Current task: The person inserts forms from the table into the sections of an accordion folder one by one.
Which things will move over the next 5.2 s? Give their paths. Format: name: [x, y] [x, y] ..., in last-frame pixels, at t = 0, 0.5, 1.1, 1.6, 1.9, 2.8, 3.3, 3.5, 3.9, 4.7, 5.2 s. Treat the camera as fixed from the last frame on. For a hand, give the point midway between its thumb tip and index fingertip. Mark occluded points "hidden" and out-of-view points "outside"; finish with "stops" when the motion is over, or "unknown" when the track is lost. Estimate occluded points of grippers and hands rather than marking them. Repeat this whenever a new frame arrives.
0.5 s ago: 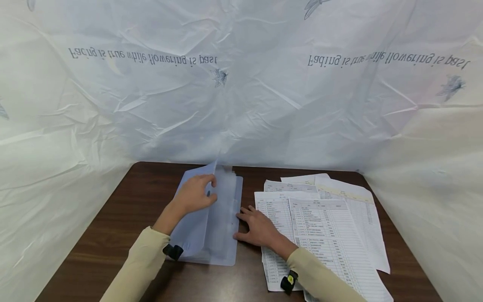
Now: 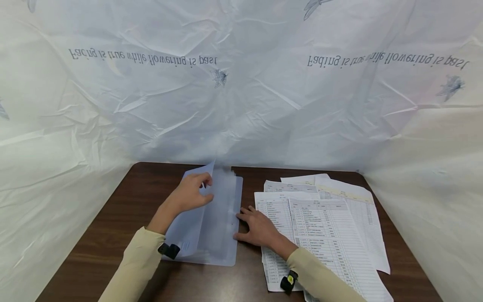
left hand: [211, 193] [206, 190] [199, 187] [195, 185] [194, 187] [191, 184] stops

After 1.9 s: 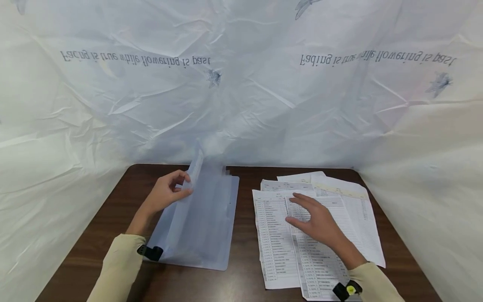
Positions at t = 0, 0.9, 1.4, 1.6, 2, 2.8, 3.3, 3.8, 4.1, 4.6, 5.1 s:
right hand: [290, 211] [353, 222] [359, 233] [356, 235] [356, 237] [359, 238] [364, 238] [367, 236] [363, 237] [360, 248] [361, 249]

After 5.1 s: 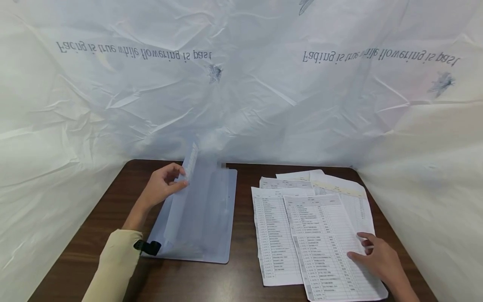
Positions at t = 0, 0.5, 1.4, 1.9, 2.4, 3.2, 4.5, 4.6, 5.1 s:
translucent blue accordion folder: [194, 208] [194, 208] [194, 208] [194, 208] [194, 208] [194, 208] [184, 208] [182, 209] [179, 208]
printed paper form: [329, 244] [329, 244] [326, 229] [313, 217] [302, 203] [271, 186] [229, 186] [227, 186] [219, 192]
right hand: [359, 248] [363, 245] [361, 232] [347, 220] [334, 209] [303, 193] [260, 183] [259, 183] [251, 187]

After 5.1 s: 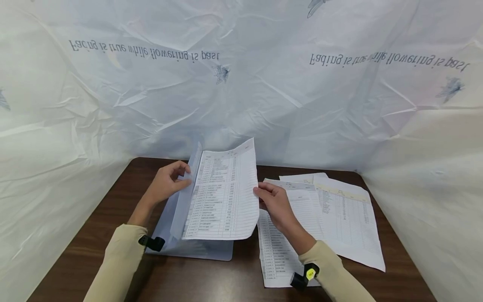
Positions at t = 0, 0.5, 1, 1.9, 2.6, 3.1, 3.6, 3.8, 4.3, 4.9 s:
printed paper form: [223, 191] [223, 191] [221, 190] [213, 191] [212, 191] [209, 190] [205, 189] stops
right hand: [255, 187] [253, 186] [249, 185] [233, 188] [234, 188] [229, 184] [220, 186] [218, 187] stops

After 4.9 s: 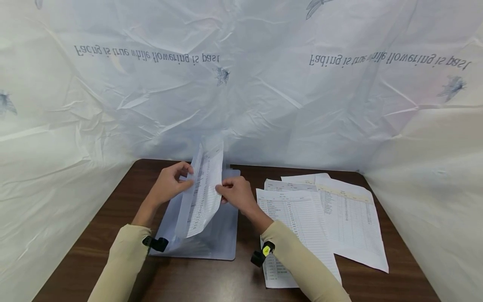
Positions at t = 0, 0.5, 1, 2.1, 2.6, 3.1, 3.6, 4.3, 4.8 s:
right hand: [217, 190] [213, 190] [210, 193] [233, 187] [276, 197] [310, 211] [323, 221] [323, 228] [322, 227]

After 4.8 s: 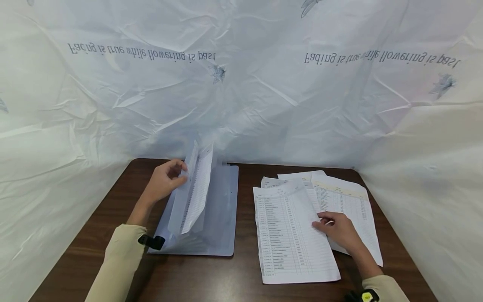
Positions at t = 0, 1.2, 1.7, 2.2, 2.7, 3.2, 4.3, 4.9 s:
translucent blue accordion folder: [195, 206] [194, 206] [194, 206] [190, 206] [186, 206] [181, 206] stops
printed paper form: [293, 231] [286, 199] [270, 187] [256, 183] [246, 185] [238, 185] [223, 191] [217, 192]
right hand: [318, 223] [317, 200] [301, 188] [287, 184] [277, 183] [269, 183] [248, 186] [240, 187]

